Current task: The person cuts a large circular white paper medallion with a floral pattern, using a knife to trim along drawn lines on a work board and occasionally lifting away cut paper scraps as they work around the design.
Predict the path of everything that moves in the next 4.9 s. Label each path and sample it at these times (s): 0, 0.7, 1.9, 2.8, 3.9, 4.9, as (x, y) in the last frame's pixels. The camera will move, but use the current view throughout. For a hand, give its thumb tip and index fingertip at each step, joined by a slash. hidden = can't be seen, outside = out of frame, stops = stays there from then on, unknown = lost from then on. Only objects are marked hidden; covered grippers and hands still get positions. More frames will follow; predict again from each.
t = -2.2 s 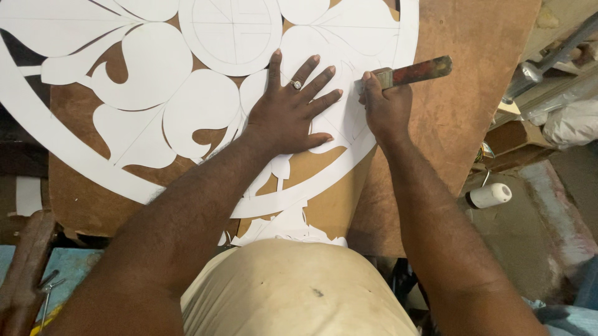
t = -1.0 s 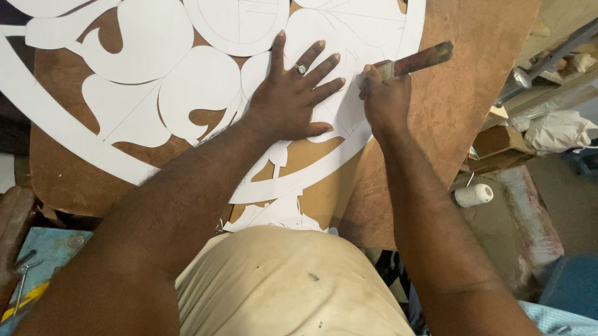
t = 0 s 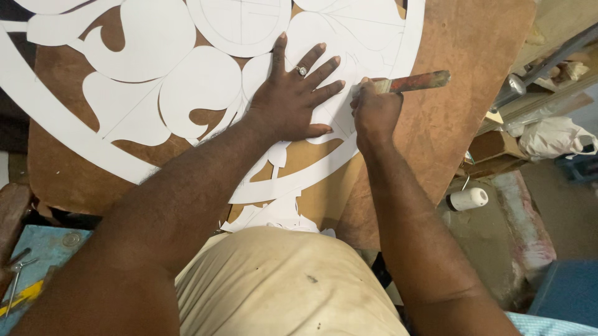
knife with worn red handle: (404, 84) (399, 88) (423, 134) (415, 107) (398, 84) (397, 82)
large round white floral paper medallion: (241, 9) (239, 4) outside outside (281, 26) (281, 48)
left hand: (328, 131)/(338, 82) (329, 131)/(341, 82) (319, 114)/(350, 91) (340, 124)/(349, 85) (331, 103)/(338, 68) (332, 103)/(339, 68)
right hand: (364, 79)/(356, 87) (362, 84)/(357, 88) (399, 121)/(383, 124) (381, 99)/(373, 104) (359, 85)/(358, 94) (360, 90)/(358, 97)

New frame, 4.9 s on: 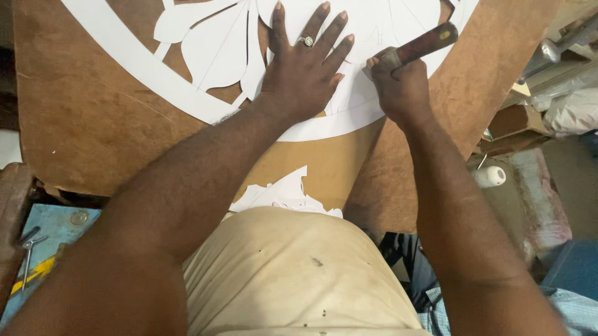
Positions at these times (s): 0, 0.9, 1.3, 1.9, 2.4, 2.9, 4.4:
knife with worn red handle: (412, 50) (416, 63) (417, 69) (418, 83) (413, 94) (406, 102) (396, 109)
right hand: (371, 60)/(369, 69) (372, 67)/(370, 80) (374, 71)/(369, 85) (374, 78)/(366, 94) (373, 83)/(363, 94) (369, 87)/(357, 98) (356, 98)/(345, 106)

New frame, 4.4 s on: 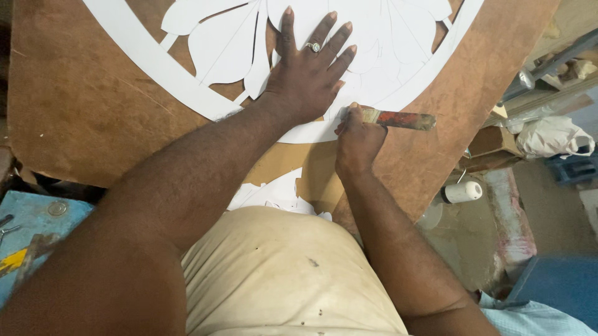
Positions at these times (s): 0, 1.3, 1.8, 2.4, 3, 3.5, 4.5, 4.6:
knife with worn red handle: (390, 119) (377, 121) (371, 122) (379, 155) (336, 159) (345, 162) (340, 187) (343, 186)
large round white floral paper medallion: (290, 14) (291, 5) outside outside outside outside outside outside
left hand: (340, 84)/(349, 47) (338, 84)/(347, 47) (339, 89)/(348, 48) (334, 122)/(356, 59) (285, 81)/(349, 34) (294, 77)/(318, 52) (283, 131)/(289, 95) (285, 124)/(292, 87)
right hand: (353, 106)/(343, 113) (344, 114)/(340, 119) (340, 118)/(340, 122) (372, 128)/(373, 106) (327, 132)/(326, 108) (329, 134)/(326, 112) (322, 162)/(320, 142) (318, 169)/(323, 143)

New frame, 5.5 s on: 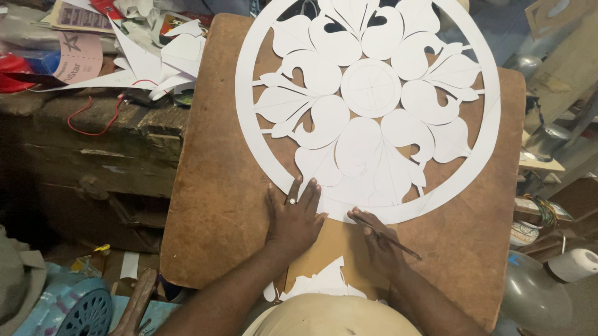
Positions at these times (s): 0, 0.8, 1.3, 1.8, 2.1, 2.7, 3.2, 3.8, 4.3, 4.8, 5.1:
knife with worn red handle: (385, 237) (465, 231) (475, 227) (460, 218) (420, 201) (402, 179) (398, 176) stops
large round white floral paper medallion: (370, 88) (367, 90) (364, 86) (370, 89) (370, 89) (370, 108) (369, 122) (370, 124) (368, 128) (372, 138) (371, 137)
left hand: (324, 215)/(316, 187) (345, 220)/(336, 184) (356, 216)/(353, 178) (357, 217)/(356, 176) (355, 217)/(348, 172) (355, 218)/(346, 172) stops
right hand: (365, 228)/(354, 214) (456, 213)/(433, 206) (464, 214)/(443, 205) (436, 201)/(424, 199) (391, 193)/(385, 191) (373, 178)/(370, 185) (371, 178)/(367, 185) (371, 177)/(369, 182) (372, 174)/(369, 185) (370, 176)/(369, 181) (371, 179)/(369, 181)

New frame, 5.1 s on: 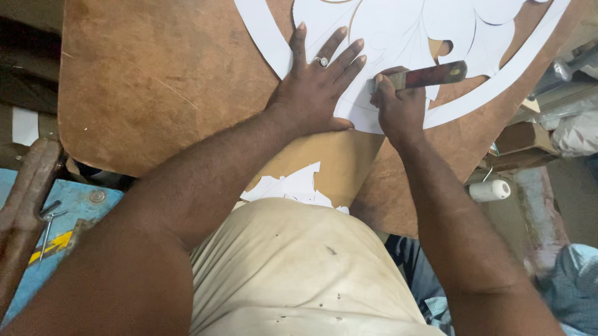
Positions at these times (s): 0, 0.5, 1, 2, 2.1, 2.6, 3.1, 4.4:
knife with worn red handle: (418, 77) (414, 86) (410, 90) (474, 114) (472, 115) (417, 125) (414, 120) (409, 122)
large round white floral paper medallion: (409, 11) (411, 13) (412, 7) outside outside outside outside outside
left hand: (348, 129)/(360, 58) (350, 129)/(361, 58) (350, 129)/(361, 58) (352, 147)/(359, 87) stops
right hand: (381, 77)/(376, 79) (378, 87)/(374, 89) (377, 95)/(375, 99) (462, 89)/(455, 80) (452, 88)/(448, 80) (388, 110)/(382, 111) (386, 108)/(378, 112) (379, 110)/(372, 113)

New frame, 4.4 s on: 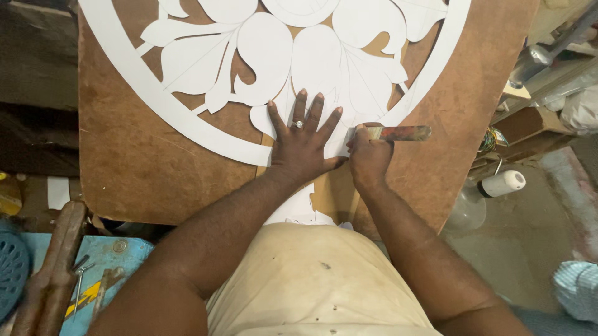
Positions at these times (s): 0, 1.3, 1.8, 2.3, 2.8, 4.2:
knife with worn red handle: (391, 133) (404, 113) (398, 112) (397, 106) (397, 108) (392, 102)
large round white floral paper medallion: (299, 6) outside outside outside (318, 18) (344, 7)
left hand: (342, 164)/(338, 109) (332, 161)/(345, 122) (334, 160)/(341, 116) (334, 159)/(339, 107) (335, 161)/(339, 106) (320, 147)/(338, 97)
right hand: (360, 127)/(356, 130) (372, 108)/(367, 115) (368, 107)/(363, 113) (367, 104)/(363, 112) (365, 108)/(363, 115) (360, 101)/(358, 108)

